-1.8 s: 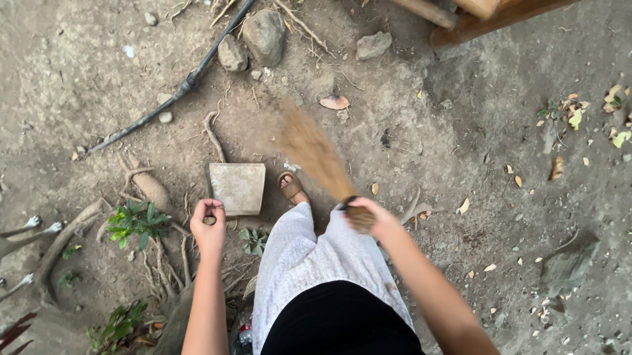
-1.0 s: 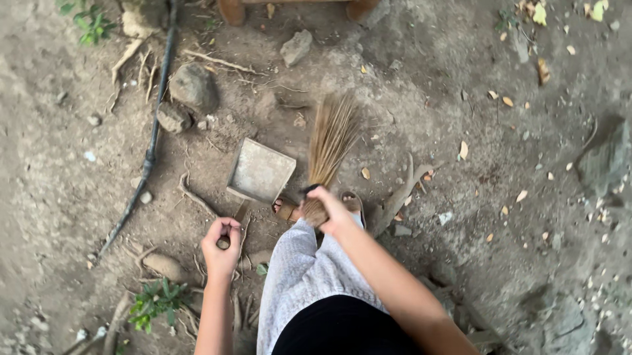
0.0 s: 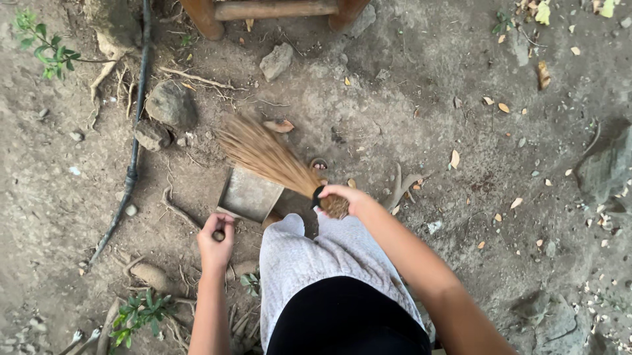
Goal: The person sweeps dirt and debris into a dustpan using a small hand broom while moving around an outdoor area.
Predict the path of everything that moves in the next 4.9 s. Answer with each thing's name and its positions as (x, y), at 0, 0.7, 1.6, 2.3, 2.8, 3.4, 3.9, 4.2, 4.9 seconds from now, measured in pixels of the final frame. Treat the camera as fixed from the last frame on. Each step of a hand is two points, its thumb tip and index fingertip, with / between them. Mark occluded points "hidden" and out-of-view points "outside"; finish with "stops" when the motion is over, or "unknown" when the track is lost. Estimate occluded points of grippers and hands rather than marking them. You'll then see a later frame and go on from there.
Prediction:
stick hand broom: (279, 166) (356, 130) (315, 146) (322, 138) (419, 123) (270, 43) (338, 59) (330, 59) (399, 87)
long-handled metal dustpan: (250, 195) (287, 156) (276, 173) (278, 170) (300, 148) (284, 126) (271, 107) (287, 98) (371, 67)
left hand: (229, 223)/(230, 221) (261, 192)/(262, 189) (258, 197)/(259, 195) (262, 193)/(264, 192) (269, 182)/(270, 180) (253, 170)/(255, 166) (251, 151)/(252, 147) (260, 133)/(262, 129) (339, 88)/(344, 83)
right hand: (322, 195)/(319, 201) (375, 161)/(365, 163) (317, 196)/(311, 200) (329, 201)/(327, 198) (409, 141)/(402, 141) (304, 51)/(285, 64) (363, 105)/(336, 96) (372, 93)/(340, 96) (409, 129)/(392, 127)

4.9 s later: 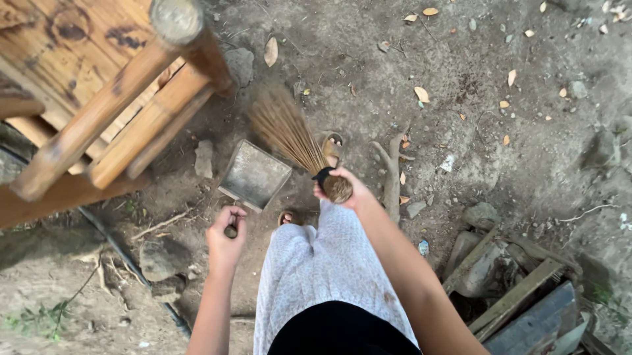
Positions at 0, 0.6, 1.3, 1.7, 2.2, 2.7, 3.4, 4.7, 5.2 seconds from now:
stick hand broom: (299, 144) (354, 77) (288, 26) (309, 37) (324, 34) (351, 36) (405, 84) (342, 229) (392, 144)
long-handled metal dustpan: (254, 177) (292, 95) (294, 62) (303, 62) (317, 59) (313, 51) (360, 43) (457, 96) (428, 125)
left hand: (241, 220)/(242, 214) (277, 142)/(278, 136) (290, 116)/(291, 109) (296, 110)/(298, 104) (305, 108)/(307, 103) (302, 102)/(304, 97) (328, 73)/(331, 70) (447, 48)/(448, 49) (424, 80)/(426, 84)
right hand: (334, 173)/(321, 177) (344, 118)/(337, 122) (307, 56)/(300, 70) (306, 75)/(301, 81) (310, 80)/(305, 85) (320, 77)/(315, 82) (409, 119)/(402, 126) (327, 206)/(323, 200) (379, 109)/(373, 107)

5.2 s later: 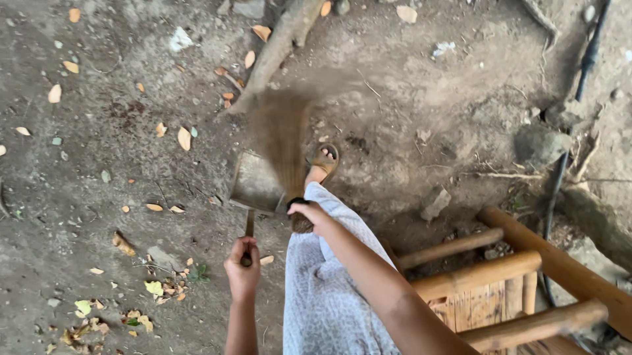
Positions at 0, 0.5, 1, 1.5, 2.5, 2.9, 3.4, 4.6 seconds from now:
stick hand broom: (286, 158) (318, 172) (304, 159) (452, 49) (480, 43) (480, 32) (431, 68) (508, 39)
long-handled metal dustpan: (255, 185) (250, 194) (234, 202) (266, 150) (303, 86) (341, 67) (355, 65) (360, 52)
left hand: (252, 245)/(252, 241) (240, 250)/(240, 248) (237, 240)/(238, 238) (253, 216)/(255, 214) (298, 145)/(301, 140) (320, 124)/(323, 119) (333, 118)/(336, 114) (341, 112)/(345, 107)
right hand: (291, 210)/(293, 209) (278, 224)/(281, 224) (332, 225)/(330, 225) (431, 116)/(435, 116) (525, 113)/(541, 90) (501, 120)/(518, 98) (475, 146)/(485, 127) (538, 115)/(542, 106)

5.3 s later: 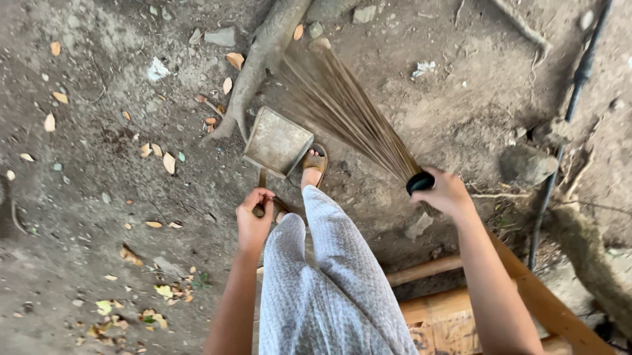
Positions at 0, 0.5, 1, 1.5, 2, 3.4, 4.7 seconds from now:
stick hand broom: (363, 123) (369, 94) (351, 121) (352, 92) (345, 98) (271, 174) (162, 247)
long-handled metal dustpan: (278, 145) (256, 153) (244, 167) (237, 167) (233, 169) (192, 209) (156, 291)
left hand: (270, 198)/(271, 195) (255, 217)/(256, 214) (249, 223)/(250, 220) (251, 222)/(252, 217) (251, 216)/(250, 212) (212, 268)/(210, 265) (183, 326)/(180, 326)
right hand: (415, 197)/(419, 171) (433, 146)/(432, 129) (417, 159)/(413, 149) (409, 119)/(401, 96) (404, 115)/(407, 105) (312, 228)/(310, 219) (211, 258)/(214, 254)

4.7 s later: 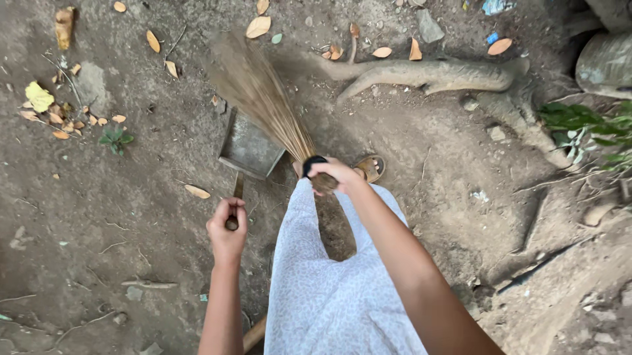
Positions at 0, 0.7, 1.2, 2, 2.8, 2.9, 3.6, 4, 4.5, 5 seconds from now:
stick hand broom: (274, 110) (322, 94) (291, 81) (455, 91) (572, 83) (571, 78) (437, 46) (307, 48) outside (268, 23)
long-handled metal dustpan: (251, 147) (248, 117) (264, 113) (327, 84) (456, 37) (453, 40) (352, 28) (272, 29) (209, 43) (207, 40)
left hand: (240, 207)/(240, 204) (246, 192)/(245, 187) (259, 187)/(259, 183) (309, 150)/(312, 145) (427, 103)/(431, 97) (425, 103)/(428, 97) (343, 97)/(344, 91) (265, 98)/(264, 93) (215, 109)/(214, 104) (216, 102)/(214, 96)
right hand: (313, 173)/(308, 170) (348, 160)/(348, 158) (317, 145)/(314, 141) (459, 171)/(459, 158) (564, 165)/(560, 158) (528, 148)/(528, 145) (401, 126)/(411, 118) (308, 101)/(308, 97) (376, 47)/(381, 45) (331, 83)/(325, 75)

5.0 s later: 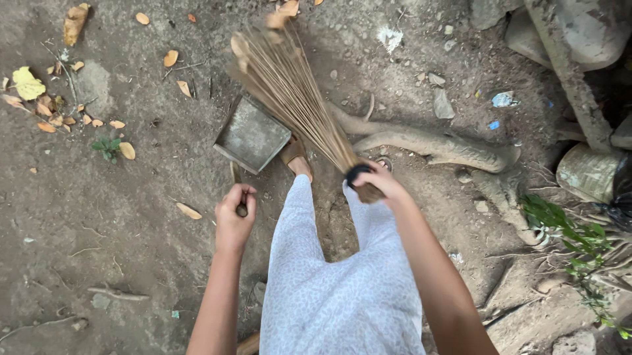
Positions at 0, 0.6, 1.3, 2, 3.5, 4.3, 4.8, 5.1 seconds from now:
stick hand broom: (306, 110) (266, 123) (369, 32) (261, 1) outside outside outside outside
long-handled metal dustpan: (252, 137) (206, 140) (174, 124) (202, 41) outside outside outside outside
left hand: (251, 197)/(250, 192) (230, 194)/(229, 189) (193, 177)/(191, 171) (218, 105)/(216, 99) outside outside outside outside
right hand: (357, 181)/(350, 165) (259, 185)/(267, 176) (329, 86)/(340, 84) (325, 66)/(331, 45) outside outside outside outside

